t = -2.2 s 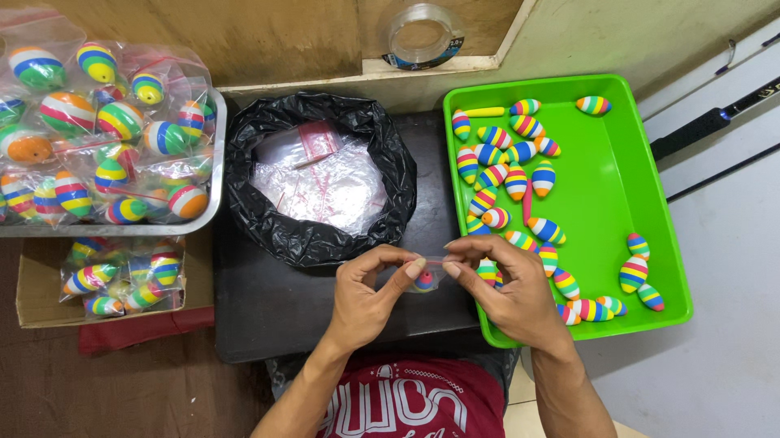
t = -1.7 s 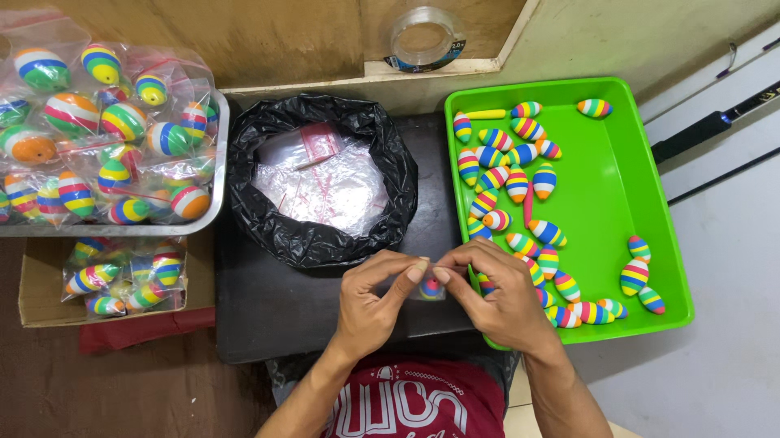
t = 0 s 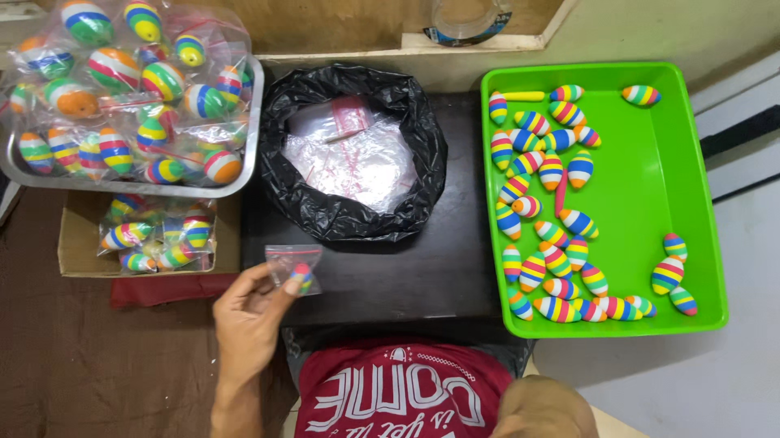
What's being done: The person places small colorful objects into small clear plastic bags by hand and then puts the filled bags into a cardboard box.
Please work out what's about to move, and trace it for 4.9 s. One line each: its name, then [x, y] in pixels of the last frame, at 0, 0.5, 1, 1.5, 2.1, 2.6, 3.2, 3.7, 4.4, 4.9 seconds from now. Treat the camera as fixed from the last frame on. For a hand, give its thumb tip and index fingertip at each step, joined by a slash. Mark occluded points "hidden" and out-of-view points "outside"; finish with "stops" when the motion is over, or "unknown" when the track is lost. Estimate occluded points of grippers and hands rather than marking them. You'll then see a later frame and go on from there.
small clear zip bag with a pink-tipped striped float inside: [296, 271] [172, 263] [114, 242] hidden hidden hidden hidden hidden hidden hidden
small clear zip bag: hidden hidden hidden hidden hidden hidden hidden hidden [389, 258] [436, 267]
left hand: [297, 289]/[288, 269] [174, 278]/[147, 258] [130, 234]/[111, 228] [195, 239]/[167, 253] [199, 211]/[185, 202] [206, 226]/[186, 197] [176, 236]/[156, 240] [249, 306]/[253, 293] [382, 268]/[365, 224] [422, 269]/[419, 270]

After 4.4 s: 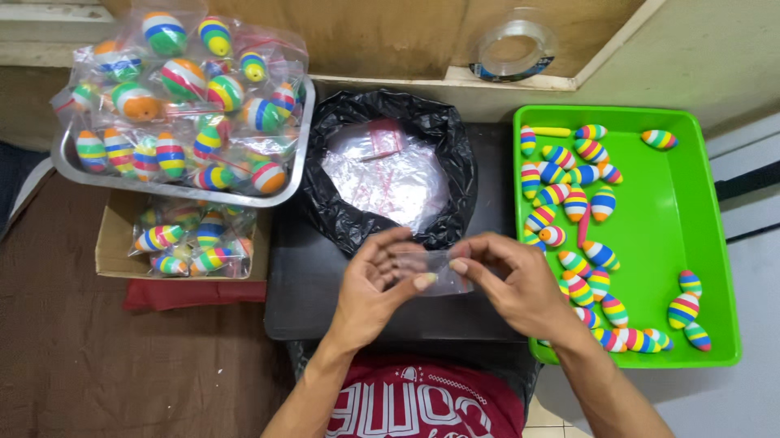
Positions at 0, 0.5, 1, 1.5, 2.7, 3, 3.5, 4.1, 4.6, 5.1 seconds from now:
small clear zip bag: [434, 273] [477, 284] [477, 287] [470, 311] [479, 302] [477, 295] [483, 278] [484, 286] stops
small striped float with orange tip: [609, 173] [609, 173] [609, 173] [609, 173] [605, 172] [599, 175] [515, 261] [467, 289] stops
left hand: [427, 283]/[409, 239] [463, 286]/[458, 287] [460, 290]/[456, 295] [484, 350]/[475, 276] [505, 331]/[500, 286] [500, 324]/[495, 279] [507, 311]/[501, 259] [477, 293]/[499, 275] [492, 294]/[496, 293] [479, 283]/[480, 274]
right hand: [454, 268]/[450, 261] [512, 268]/[494, 273] [542, 306]/[522, 279] [489, 330]/[487, 327] [609, 196]/[610, 189] [608, 185]/[615, 169] [540, 273]/[551, 247] [500, 301]/[497, 280] [503, 287]/[496, 283] [512, 287]/[509, 271]

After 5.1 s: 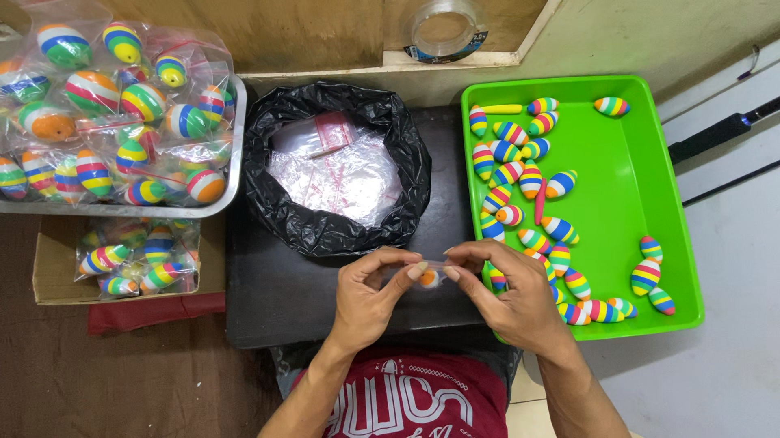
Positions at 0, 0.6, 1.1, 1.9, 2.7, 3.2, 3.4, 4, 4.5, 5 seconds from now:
small clear zip bag: [429, 276] [431, 283] [419, 289] [402, 283] [152, 248] hidden hidden hidden hidden hidden
small striped float with orange tip: [428, 279] [432, 286] [418, 295] [389, 298] [141, 251] hidden hidden hidden hidden hidden
small clear zip bag: hidden hidden hidden hidden hidden hidden hidden hidden [376, 230] [425, 264]
left hand: [422, 274]/[424, 264] [421, 277]/[430, 273] [409, 276]/[414, 275] [407, 305]/[400, 279] [166, 248]/[139, 255] [215, 251]/[207, 256] [305, 225]/[295, 222] [291, 198]/[295, 205] [355, 243]/[347, 226] [422, 277]/[415, 257]
right hand: [453, 275]/[447, 259] [436, 276]/[432, 275] [440, 279]/[445, 284] [437, 277]/[436, 271] [453, 281]/[446, 273] [467, 286]/[459, 280] [469, 291]/[462, 286] [463, 296]/[456, 291] [432, 287]/[428, 257] [445, 276]/[450, 247]

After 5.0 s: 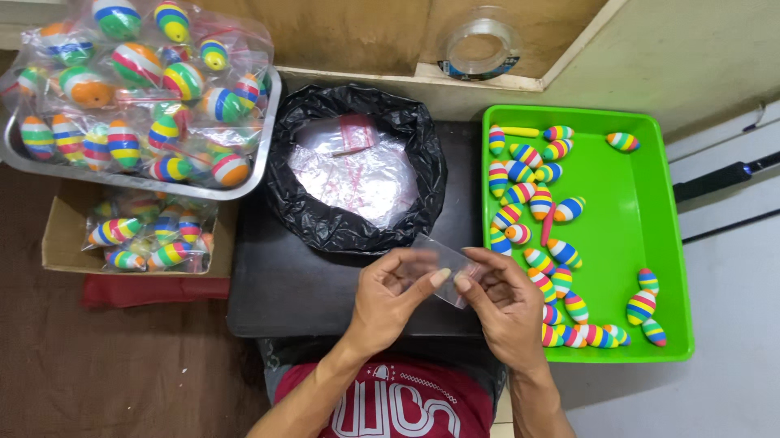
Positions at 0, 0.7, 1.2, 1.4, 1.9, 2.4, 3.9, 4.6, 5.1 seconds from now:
small clear zip bag: [444, 270] [460, 291] [451, 282] [439, 287] [447, 296] [479, 294] [471, 284] [479, 287] [466, 282]
plump rainbow-striped float: [641, 308] [641, 308] [641, 308] [641, 308] [641, 308] [641, 308] [641, 308] [538, 284] [466, 281]
left hand: [442, 282]/[436, 263] [459, 294]/[456, 303] [448, 289]/[443, 296] [437, 295]/[438, 299] [454, 324]/[439, 268] [488, 311]/[489, 285] [481, 306]/[475, 273] [494, 312]/[488, 273] [480, 304]/[474, 267]
right hand: [462, 283]/[469, 257] [495, 276]/[487, 304] [476, 299]/[474, 296] [458, 308]/[449, 303] [468, 314]/[469, 325] [485, 310]/[478, 310] [648, 314]/[670, 306] [545, 308]/[566, 270] [487, 292]/[484, 269]

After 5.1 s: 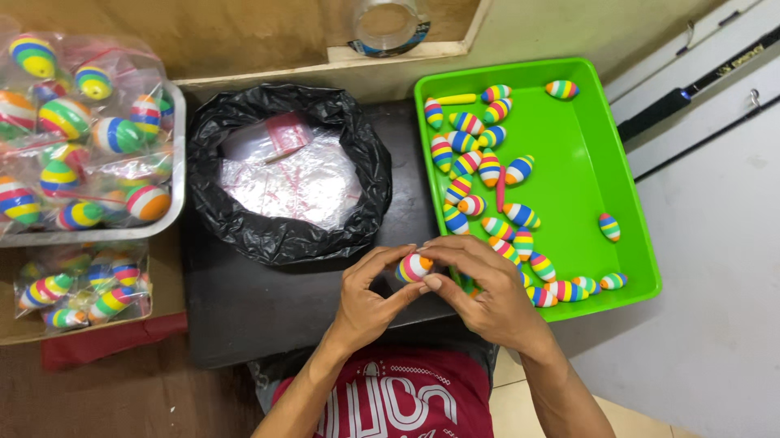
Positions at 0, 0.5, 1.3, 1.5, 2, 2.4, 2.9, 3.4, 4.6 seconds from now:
small clear zip bag: [407, 271] [369, 270] [366, 283] [368, 282] [373, 284] [376, 290] [366, 299] [353, 301] [15, 292]
plump rainbow-striped float: [413, 268] [375, 265] [370, 283] [371, 282] [379, 284] [383, 289] [376, 298] [365, 297] [84, 278]
left hand: [428, 289]/[416, 252] [395, 275]/[382, 246] [372, 268]/[375, 264] [372, 271]/[372, 261] [367, 272]/[369, 267] [368, 276]/[375, 274] [357, 281]/[366, 283] [339, 277]/[349, 274] [46, 302]/outside
right hand: [425, 279]/[419, 256] [385, 276]/[381, 259] [384, 275]/[378, 273] [390, 273]/[383, 264] [395, 269]/[394, 249] [385, 277]/[383, 269] [371, 286]/[372, 290] [379, 282]/[380, 284] [326, 293]/[326, 278]

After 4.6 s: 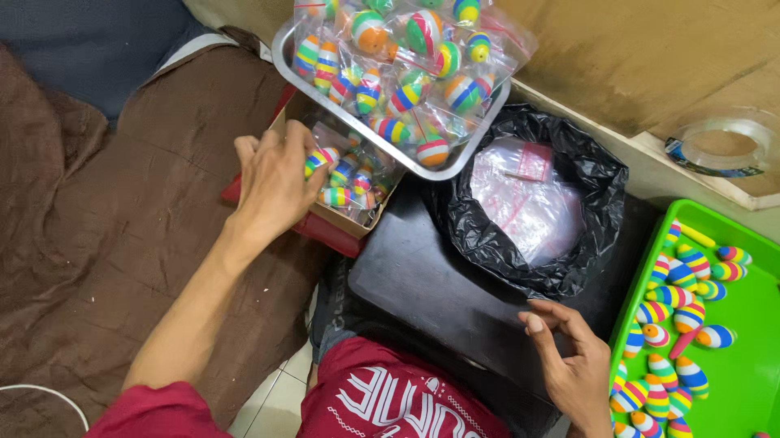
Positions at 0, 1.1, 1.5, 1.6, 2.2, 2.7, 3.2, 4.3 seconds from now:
plump rainbow-striped float: [319, 162] [292, 150] stops
larger clear zip bag: hidden hidden hidden hidden hidden hidden [519, 196] [546, 381]
left hand: [329, 173]/[307, 156] [389, 206]/[350, 168] [385, 212]/[353, 164] [375, 211]/[353, 168] [526, 255]/[515, 235] [521, 212]/[506, 211] [527, 200]/[518, 198] [585, 389]/[580, 381]
right hand: [532, 324]/[532, 310] [542, 340]/[538, 328] [548, 350]/[542, 337] [555, 353]/[548, 340] [582, 381]/[574, 367] [585, 393]/[576, 379] [586, 393]/[576, 380] [587, 379]/[578, 368]

